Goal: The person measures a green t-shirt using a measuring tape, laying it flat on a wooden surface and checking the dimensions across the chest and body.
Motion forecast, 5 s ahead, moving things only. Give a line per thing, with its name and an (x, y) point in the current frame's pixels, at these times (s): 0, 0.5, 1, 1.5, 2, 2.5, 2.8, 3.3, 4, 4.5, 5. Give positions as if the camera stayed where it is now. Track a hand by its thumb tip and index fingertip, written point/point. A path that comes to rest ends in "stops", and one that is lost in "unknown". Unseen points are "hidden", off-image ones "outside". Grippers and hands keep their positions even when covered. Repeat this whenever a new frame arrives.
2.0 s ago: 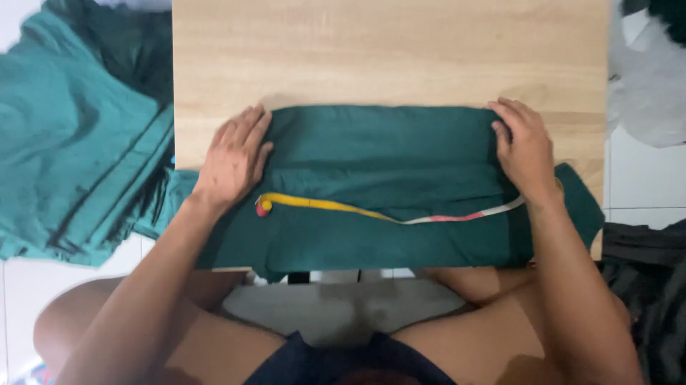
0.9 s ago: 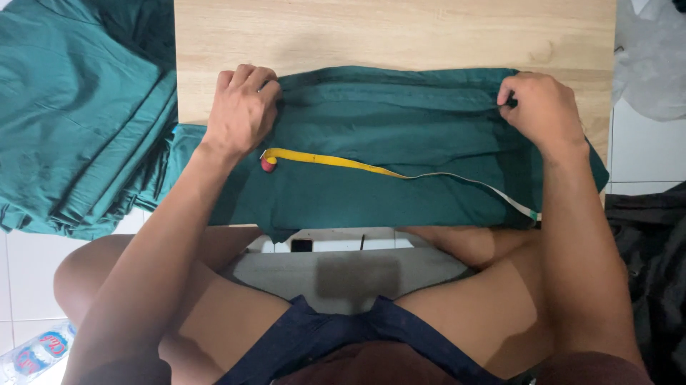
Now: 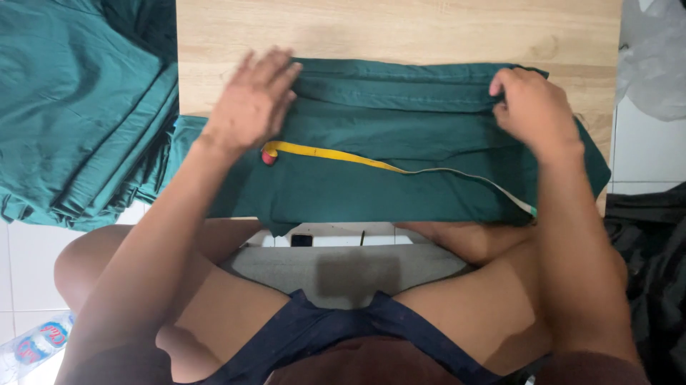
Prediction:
green t-shirt: (393, 148) (393, 145) (395, 144) (395, 144) (395, 144) (395, 144) (395, 144) (395, 144) (395, 144) (408, 143) (408, 137)
left hand: (292, 95)/(301, 65) (331, 139)/(312, 82) (324, 126)/(298, 73) (312, 124)/(269, 65) (316, 129)/(271, 64) (324, 115)/(290, 55) (329, 115)/(297, 54) (341, 120)/(310, 57) (336, 135)/(313, 66) (356, 139)/(329, 69) (349, 131)/(326, 66)
right hand: (506, 105)/(497, 95) (382, 154)/(389, 100) (383, 153)/(392, 99) (384, 154)/(393, 100) (384, 153)/(393, 100) (384, 153)/(392, 99) (385, 152)/(393, 99) (382, 153)/(391, 99) (377, 151)/(384, 99) (354, 146)/(356, 89) (349, 128)/(349, 74)

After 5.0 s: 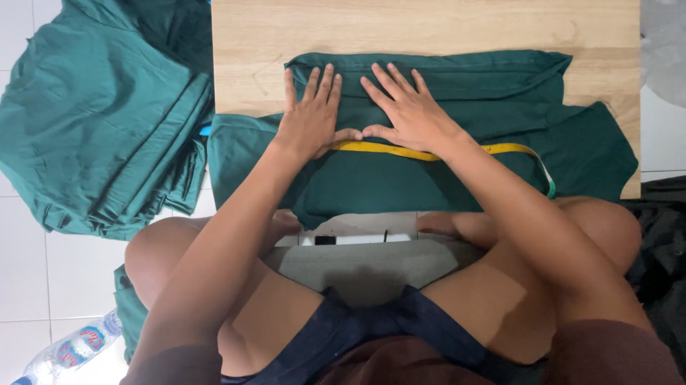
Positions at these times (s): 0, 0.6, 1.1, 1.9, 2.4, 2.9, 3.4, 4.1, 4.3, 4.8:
left hand: (363, 135)/(339, 75) (360, 137)/(334, 77) (351, 135)/(330, 75) (341, 134)/(324, 73) (345, 128)/(319, 77) (337, 138)/(326, 80) (338, 134)/(328, 81) (338, 134)/(327, 83) (337, 132)/(327, 84) (322, 109)/(307, 89)
right hand: (364, 131)/(361, 80) (377, 130)/(373, 83) (381, 129)/(381, 80) (397, 127)/(397, 78) (406, 128)/(409, 80) (416, 125)/(429, 83) (429, 118)/(450, 80) (460, 105)/(484, 70) (458, 105)/(482, 72) (524, 80)/(521, 71)

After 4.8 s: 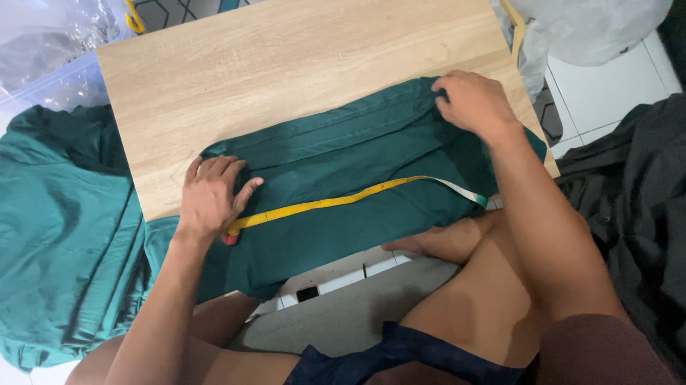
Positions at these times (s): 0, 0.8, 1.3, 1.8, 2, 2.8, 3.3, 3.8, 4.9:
multicolored measuring tape: (355, 197) (355, 197) (355, 197) (355, 197) (355, 197) (355, 197) (355, 197) (355, 197) (365, 164)
left hand: (260, 181)/(243, 165) (262, 182)/(243, 165) (256, 175)/(232, 183) (217, 171)/(216, 155) (208, 166)/(210, 148) (231, 177)/(190, 143) (269, 201)/(253, 201) (266, 202)/(254, 198) (281, 195)/(260, 156)
right hand: (439, 98)/(436, 89) (462, 112)/(440, 95) (457, 91)/(439, 97) (439, 101)/(432, 96) (428, 91)/(430, 68) (385, 129)/(377, 104) (386, 163)/(385, 159) stops

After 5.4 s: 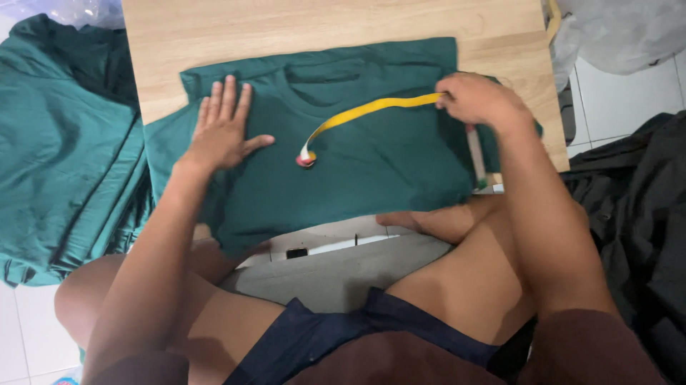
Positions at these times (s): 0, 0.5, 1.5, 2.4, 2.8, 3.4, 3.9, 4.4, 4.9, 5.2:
green t-shirt: (338, 139) (310, 123) (336, 120) (323, 108) (310, 98) (303, 107) (310, 92) (277, 89) stops
multicolored measuring tape: (418, 102) (379, 77) (429, 63) (379, 81) (345, 90) (371, 84) (392, 50) (389, 71) (396, 52) (388, 52)
left hand: (274, 140)/(247, 88) (235, 121)/(216, 69) (276, 131)/(249, 80) (318, 166)/(321, 168) (294, 222)/(306, 233) (273, 147)/(241, 97) (277, 103)/(252, 63) (296, 123)/(298, 125) (277, 91)/(263, 105) (245, 100)/(222, 115)
right hand: (443, 106)/(445, 112) (395, 75)/(400, 74) (426, 76)/(466, 63) (369, 111)/(393, 103) (357, 108)/(365, 119) (381, 86)/(395, 94) (401, 55)/(407, 67) (401, 70)/(407, 87) (407, 49)/(410, 60) (398, 50)/(400, 68)

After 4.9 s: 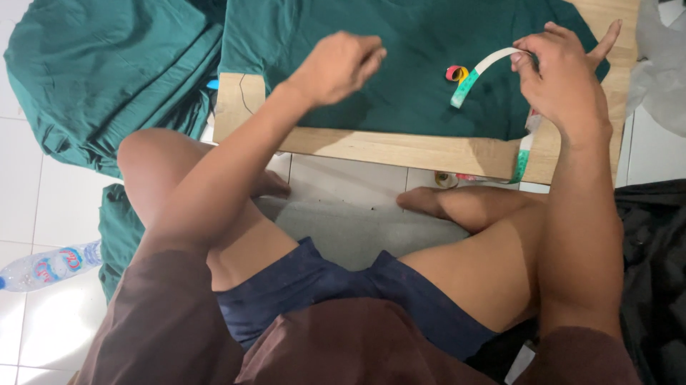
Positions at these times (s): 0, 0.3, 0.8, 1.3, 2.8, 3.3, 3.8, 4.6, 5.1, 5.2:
multicolored measuring tape: (504, 53) (505, 48) (506, 43) (500, 46) (504, 42) (509, 56) (513, 81) (430, 103) (447, 72) (450, 64)
left hand: (383, 55)/(363, 65) (348, 55)/(320, 62) (335, 75)/(326, 68) (333, 41)/(288, 52) (263, 123)/(252, 106) (280, 120)/(289, 30) (285, 111)/(302, 18) (427, 131)/(439, 86) (397, 82)/(393, 77) (390, 76)/(383, 70)
right hand: (519, 53)/(514, 66) (519, 48)/(512, 67) (510, 45)/(502, 64) (500, 46)/(495, 65) (511, 46)/(500, 58) (503, 70)/(529, 77) (505, 137)/(527, 95) (421, 109)/(435, 112) (472, 75)/(472, 84) (488, 69)/(486, 82)

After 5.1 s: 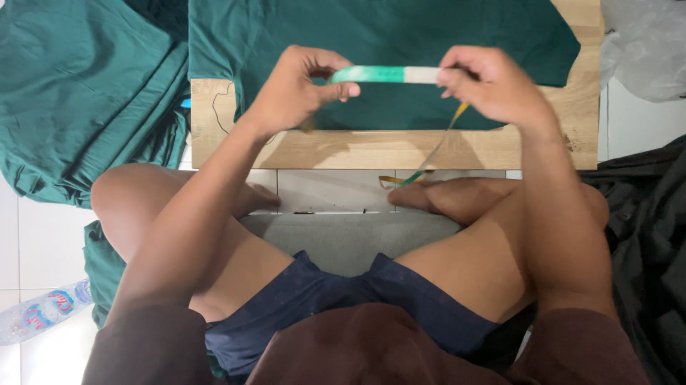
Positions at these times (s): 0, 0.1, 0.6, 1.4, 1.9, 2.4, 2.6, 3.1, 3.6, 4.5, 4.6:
multicolored measuring tape: (413, 75) (414, 67) (420, 57) (434, 67) (399, 106) (343, 114) (336, 117) (334, 127) (338, 128) (418, 128) (419, 127)
left hand: (363, 92)/(358, 87) (354, 87)/(347, 81) (319, 58)/(317, 55) (311, 63)/(311, 53) (353, 110)/(358, 109) (281, 103)/(285, 109) (258, 119)/(263, 119) (258, 131)/(250, 130) (263, 130)/(232, 112) (271, 127)/(255, 128) (272, 127)/(255, 131)
right hand: (438, 75)/(440, 84) (454, 67)/(454, 79) (479, 61)/(481, 74) (504, 67)/(507, 79) (381, 121)/(371, 71) (350, 115)/(351, 123) (351, 115)/(350, 125) (343, 125)/(347, 132) (345, 129)/(353, 133) (532, 128)/(537, 130) (534, 125)/(539, 129)

